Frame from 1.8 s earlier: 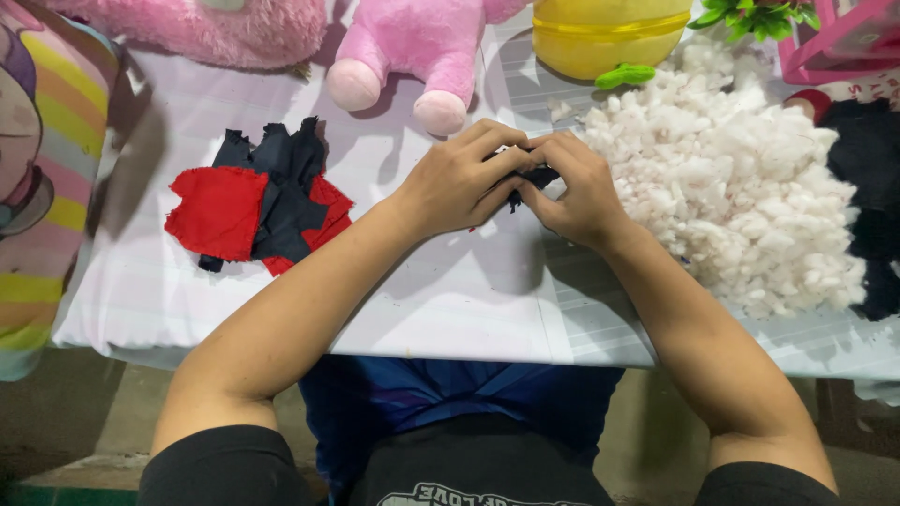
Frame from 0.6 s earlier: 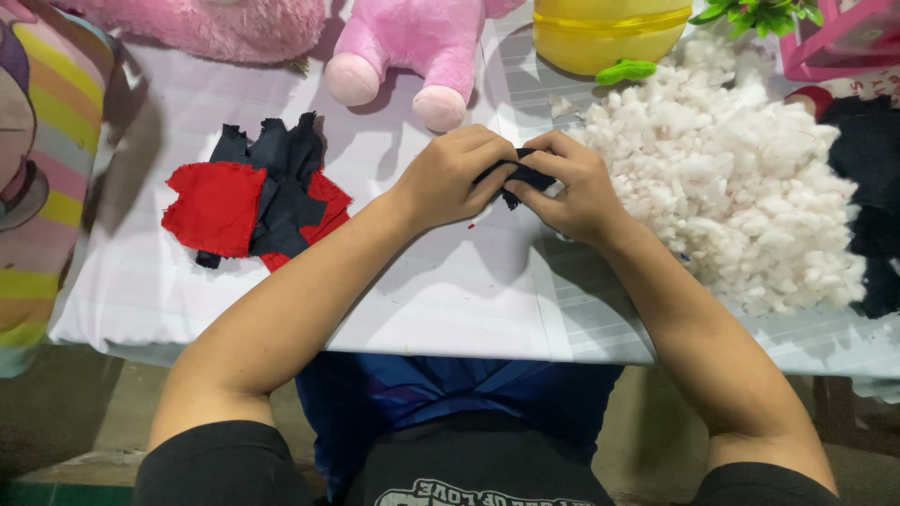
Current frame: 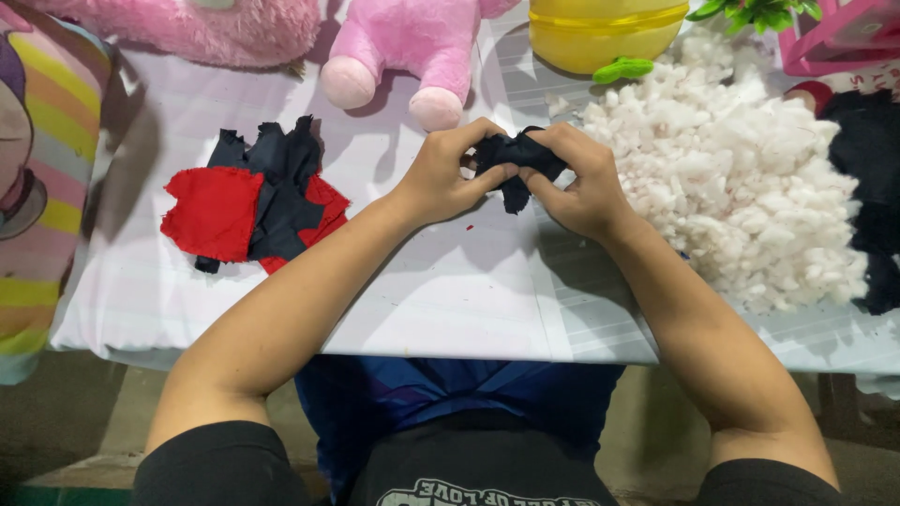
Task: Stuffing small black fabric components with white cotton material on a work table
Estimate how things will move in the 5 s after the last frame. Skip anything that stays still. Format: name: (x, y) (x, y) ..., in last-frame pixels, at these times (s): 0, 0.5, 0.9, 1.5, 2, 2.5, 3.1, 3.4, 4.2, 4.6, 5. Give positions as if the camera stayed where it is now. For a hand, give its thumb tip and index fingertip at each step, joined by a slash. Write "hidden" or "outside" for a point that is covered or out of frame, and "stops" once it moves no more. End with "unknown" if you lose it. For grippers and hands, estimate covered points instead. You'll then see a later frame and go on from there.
small black fabric pouch: (517, 160) (511, 174) (510, 173) (505, 178) (505, 175) (505, 174) (580, 113) (576, 124) (574, 118) (594, 104) (565, 111)
left hand: (514, 166)/(508, 145) (502, 144)/(505, 150) (500, 139)/(503, 152) (500, 138)/(502, 150) (499, 135)/(502, 147) (500, 134)/(507, 136) (501, 180)/(504, 171) (530, 159)/(534, 137) (528, 174)/(532, 169) (541, 177)/(538, 173) (520, 190)/(537, 184)
right hand: (521, 165)/(521, 144) (516, 172)/(513, 163) (514, 175)/(515, 160) (508, 182)/(524, 184) (510, 179)/(525, 175) (509, 176)/(529, 178) (608, 121)/(611, 129) (593, 129)/(609, 136) (593, 125)/(609, 136) (612, 118)/(623, 128) (574, 122)/(591, 129)

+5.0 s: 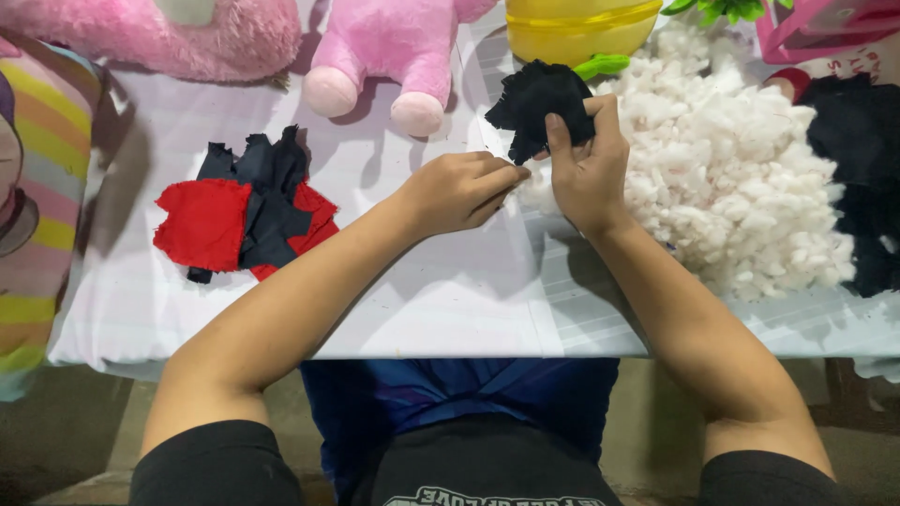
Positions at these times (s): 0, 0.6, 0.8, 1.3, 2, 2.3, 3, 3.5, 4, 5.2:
small black fabric pouch: (543, 107) (521, 136) (518, 139) (523, 131) (534, 116) (535, 118) (548, 102) (554, 104) (517, 122) (553, 94)
left hand: (504, 187)/(520, 180) (507, 174)/(520, 163) (509, 170)/(517, 160) (507, 163)/(516, 155) (495, 162)/(520, 155) (498, 166)/(517, 162) (491, 162)/(510, 159) (495, 166)/(512, 168) (506, 163)/(512, 161) (500, 158)/(510, 151)
right hand: (552, 117)/(570, 124) (524, 158)/(547, 148) (512, 170)/(541, 152) (530, 155)/(550, 148) (546, 137)/(562, 133) (560, 129)/(568, 133) (543, 129)/(568, 128) (561, 121)/(583, 130) (523, 163)/(545, 138) (562, 113)/(578, 115)

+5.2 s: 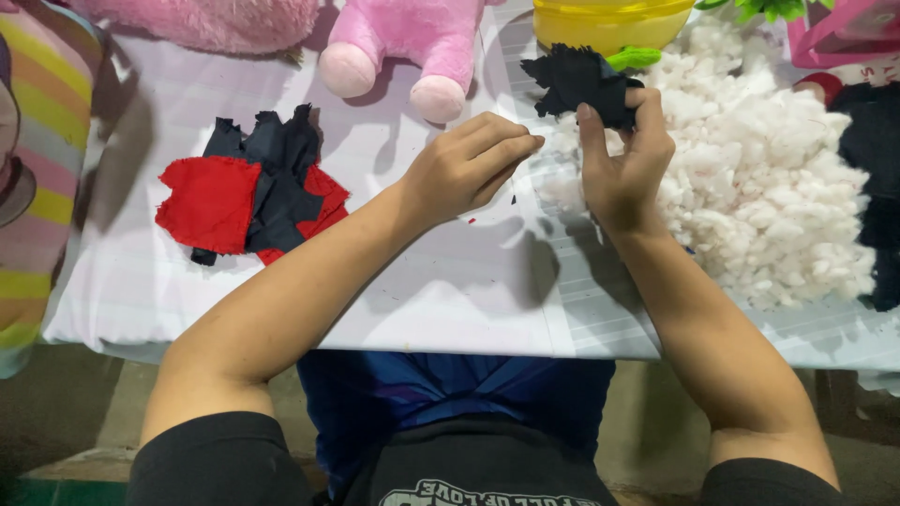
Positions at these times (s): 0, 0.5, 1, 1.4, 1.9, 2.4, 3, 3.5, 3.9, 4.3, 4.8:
small black fabric pouch: (581, 86) (538, 136) (536, 167) (537, 166) (534, 158) (525, 156) (526, 158) (524, 158) (531, 161) (529, 160) (522, 164)
small white cotton tuft: hidden (542, 160) (534, 148) (531, 153) (535, 145) (528, 145) hidden hidden hidden hidden hidden
left hand: (524, 151)/(535, 144) (530, 163)/(549, 150) (522, 151)/(532, 143) (525, 150)/(527, 148) (533, 164)/(531, 147) (526, 155)/(527, 137) (523, 150)/(526, 139) (520, 147)/(513, 143) (520, 148)/(516, 151) (523, 159)/(515, 155) (518, 165)/(506, 158)
right hand: (588, 107)/(605, 110) (531, 151)/(541, 141) (512, 168)/(528, 166) (516, 172)/(536, 163) (525, 164)/(541, 143) (522, 160)/(539, 139) (525, 156)/(526, 144) (522, 155)/(526, 143) (523, 161)/(526, 140) (522, 163)/(525, 142) (522, 168)/(524, 146)

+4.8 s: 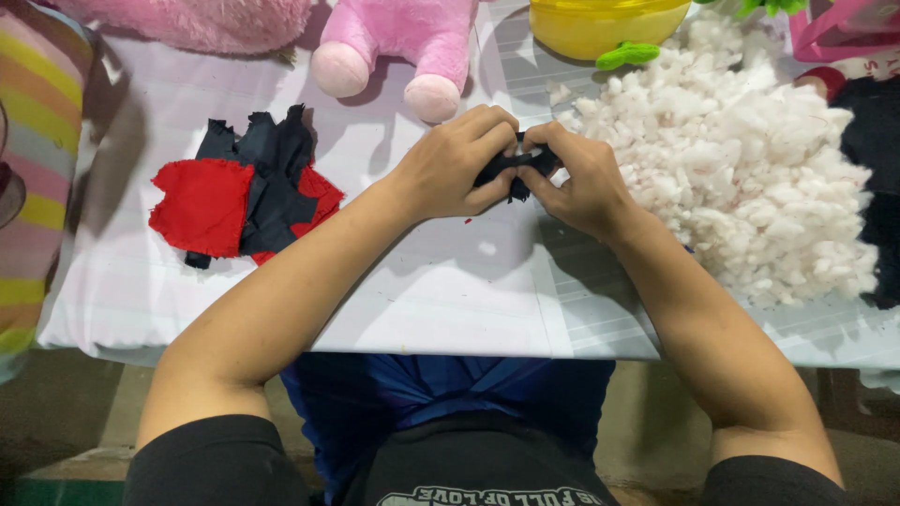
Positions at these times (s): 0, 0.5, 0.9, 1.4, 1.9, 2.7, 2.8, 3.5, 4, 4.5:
left hand: (515, 165)/(504, 158) (512, 158)/(513, 154) (511, 162)/(514, 159) (514, 160)/(517, 158) (517, 154)/(525, 150) (518, 152)/(517, 110) (512, 152)/(513, 132) (513, 138)/(522, 133) stops
right hand: (520, 167)/(522, 144) (517, 162)/(518, 149) (516, 162)/(525, 158) (518, 163)/(529, 146) (518, 165)/(530, 146) (520, 156)/(530, 149) (517, 159)/(529, 145) (519, 156)/(525, 152) (525, 151)/(526, 150) (521, 151)/(528, 125)

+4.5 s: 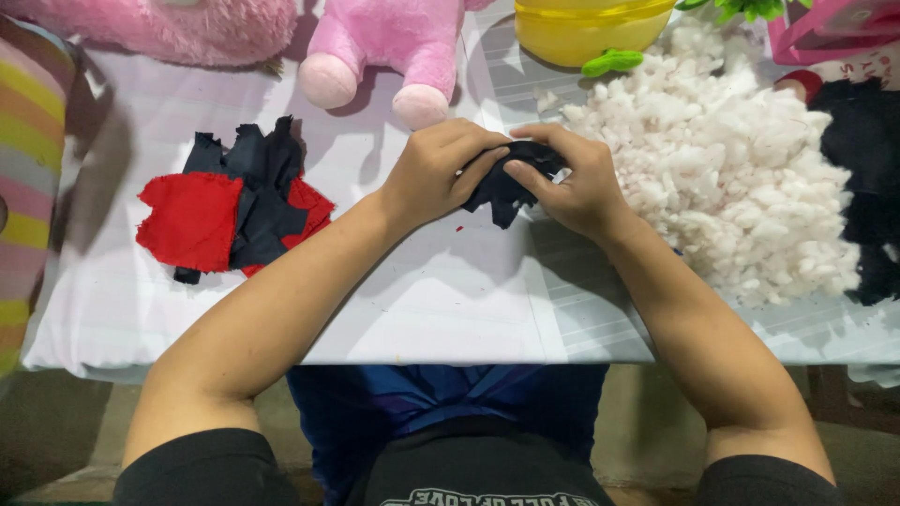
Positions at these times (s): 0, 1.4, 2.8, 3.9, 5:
small black fabric pouch: (509, 177) (505, 172) (498, 141) (570, 198) (554, 301)
left hand: (504, 145)/(513, 143) (497, 141)/(508, 133) (411, 303)/(406, 250) (408, 308)/(396, 265) (406, 290)/(394, 252)
right hand: (511, 159)/(517, 134) (523, 143)/(520, 147) (531, 135)/(527, 138) (634, 213)/(628, 220) (603, 294)/(585, 302)

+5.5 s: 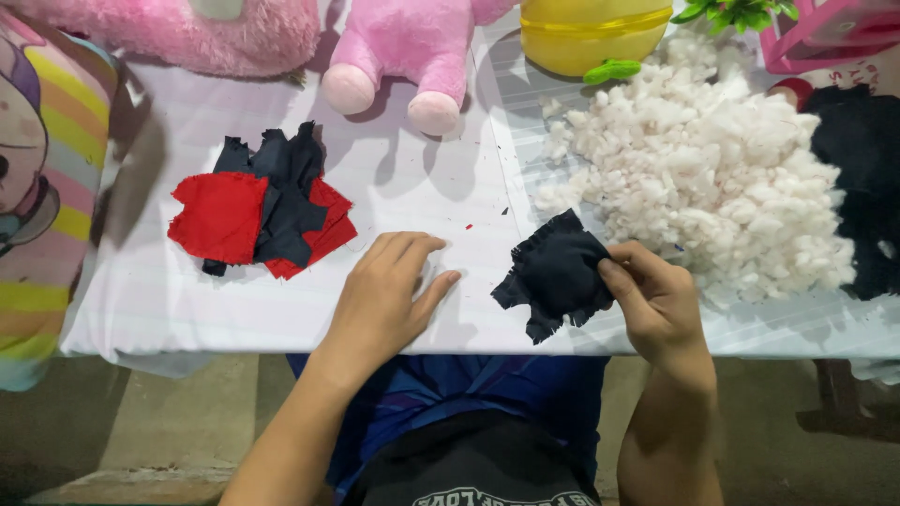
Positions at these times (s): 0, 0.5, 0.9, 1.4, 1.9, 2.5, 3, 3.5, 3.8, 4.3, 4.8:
small black fabric pouch: (560, 274) (521, 262) (505, 265) (493, 263) (497, 262) (510, 255) (508, 263) (530, 267) (566, 267) (554, 261) (542, 218)
left hand: (448, 273)/(443, 242) (526, 306)/(527, 251) (500, 278)/(505, 260) (493, 275)/(494, 259) (498, 274)/(490, 258) (508, 252)/(507, 242) (514, 255)/(484, 260) (536, 259)/(513, 260) (576, 256)/(561, 254) (563, 246)/(558, 228) (532, 218)/(523, 217)
right hand: (607, 262)/(593, 265) (549, 263)/(544, 261) (586, 257)/(571, 231) (581, 300)/(552, 279) (617, 287)/(605, 253) (641, 312)/(648, 286) (601, 341)/(582, 320) (668, 314)/(670, 292) (628, 303)/(644, 294) (584, 263)/(589, 264) (528, 241)/(530, 239)

